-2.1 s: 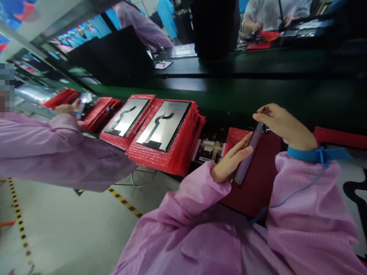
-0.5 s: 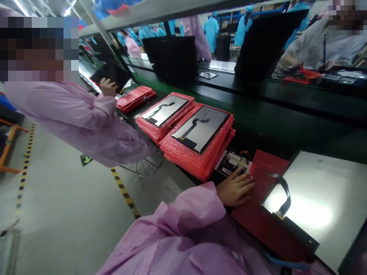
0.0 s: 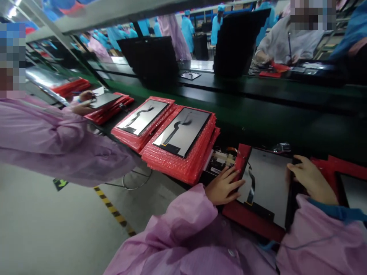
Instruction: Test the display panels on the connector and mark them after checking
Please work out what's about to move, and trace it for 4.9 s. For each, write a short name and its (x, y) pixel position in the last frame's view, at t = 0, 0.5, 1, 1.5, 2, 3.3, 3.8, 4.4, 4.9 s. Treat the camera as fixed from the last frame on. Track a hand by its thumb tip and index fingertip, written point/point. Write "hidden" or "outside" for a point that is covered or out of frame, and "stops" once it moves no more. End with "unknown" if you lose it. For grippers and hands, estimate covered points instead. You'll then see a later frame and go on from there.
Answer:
display panel with flex cable: (266, 186) (264, 181) (262, 182) (262, 182) (257, 183) (273, 188) (199, 137) (179, 133) (177, 133)
red bubble wrap sleeve: (261, 192) (261, 192) (261, 192) (261, 192) (261, 192) (272, 194) (200, 141) (178, 138) (172, 137)
left hand: (239, 193)/(243, 180) (239, 161)/(241, 160) (240, 164)/(237, 169) (240, 162)/(236, 168) (251, 193)/(255, 179) (255, 187)/(245, 167) (181, 139)/(176, 124) (169, 128)/(165, 122) (234, 198)/(244, 199)
right hand: (284, 162)/(288, 158) (240, 165)/(242, 171) (241, 168)/(244, 172) (241, 168)/(244, 173) (284, 160)/(281, 158) unknown

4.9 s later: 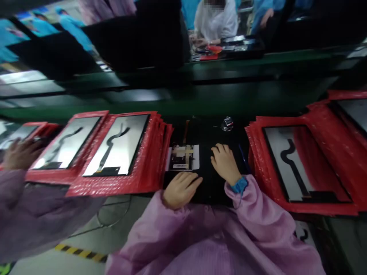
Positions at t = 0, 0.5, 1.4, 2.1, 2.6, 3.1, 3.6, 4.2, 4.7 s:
display panel with flex cable: (301, 163) (301, 163) (256, 177) (221, 164) (218, 162) (219, 163) (218, 161) (220, 162) (217, 160)
red bubble wrap sleeve: (301, 167) (301, 167) (255, 176) (219, 165) (217, 164) (214, 162) stops
amber test connector ribbon: (186, 132) (186, 132) (186, 132) (186, 132) (186, 132) (187, 128) (177, 125) (182, 126) (187, 132)
left hand: (193, 184)/(202, 180) (220, 183)/(224, 184) (242, 181)/(237, 177) (201, 183)/(198, 168) (207, 188)/(204, 171) (188, 137)/(184, 128) (185, 128)/(178, 121) (182, 127)/(186, 129) (187, 131)/(187, 137)
right hand: (214, 156)/(211, 151) (268, 196)/(269, 192) (250, 217)/(248, 209) (239, 184)/(241, 175) (232, 180)/(234, 171) (208, 174)/(212, 148) (207, 171)/(208, 148) (206, 170)/(210, 146) (203, 170)/(202, 153)

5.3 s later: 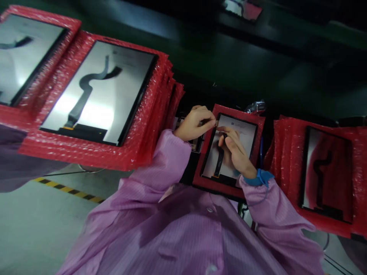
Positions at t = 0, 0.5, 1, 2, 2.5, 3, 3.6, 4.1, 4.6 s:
amber test connector ribbon: (214, 123) (214, 135) (215, 136) (216, 135) (216, 136) (216, 136) (216, 137) (216, 137) (203, 127)
left hand: (215, 122)/(212, 128) (213, 134)/(209, 138) (215, 137)/(211, 141) (216, 137)/(211, 141) (216, 136)/(210, 141) (216, 136)/(211, 140) (216, 138)/(212, 141) (216, 142)/(213, 142) (196, 139)/(198, 136)
right hand: (225, 139)/(219, 145) (220, 140)/(221, 147) (219, 139)/(220, 146) (219, 139)/(220, 146) (219, 139)/(221, 146) (219, 139)/(220, 146) (216, 141)/(219, 146) (214, 143)/(218, 147) (237, 134)/(230, 132)

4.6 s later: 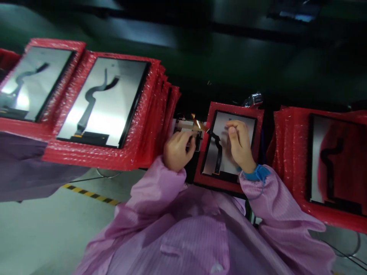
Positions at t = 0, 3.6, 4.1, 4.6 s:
display panel with flex cable: (229, 147) (225, 117) (223, 120) (222, 121)
right hand: (232, 128)/(226, 127) (197, 145)/(218, 92) (216, 147)/(209, 130) (297, 87)/(292, 80)

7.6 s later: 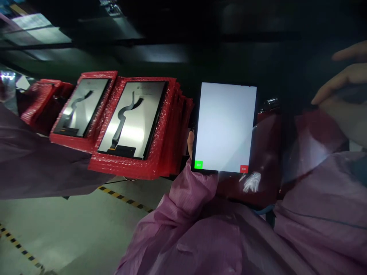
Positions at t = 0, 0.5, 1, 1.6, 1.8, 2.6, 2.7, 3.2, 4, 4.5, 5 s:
display panel with flex cable: hidden (233, 127) (233, 131) (251, 140) (251, 139) (256, 145) (256, 148) (268, 150) (248, 156) stops
amber test connector ribbon: hidden hidden hidden hidden hidden hidden hidden (214, 125) (213, 133) stops
clear protective film: hidden (274, 144) (250, 119) hidden hidden hidden hidden hidden hidden hidden hidden

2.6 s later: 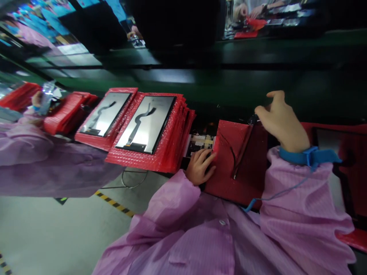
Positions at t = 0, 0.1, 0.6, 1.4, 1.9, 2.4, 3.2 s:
display panel with flex cable: (245, 148) (244, 151) (254, 153) (238, 159) stops
amber test connector ribbon: hidden hidden (211, 131) (210, 138) (211, 141) (212, 141) hidden
left hand: (213, 165)/(215, 154) (215, 168)/(218, 158) (213, 164)/(219, 153) (209, 144)/(214, 142) (214, 146)/(214, 151) (212, 142)/(212, 146) (225, 178)/(223, 157)
right hand: (254, 109)/(263, 96) (256, 117)/(266, 101) (277, 130)/(285, 111) (216, 148)/(218, 152) (217, 151)/(215, 152) (216, 148)/(218, 153) (270, 128)/(265, 129)

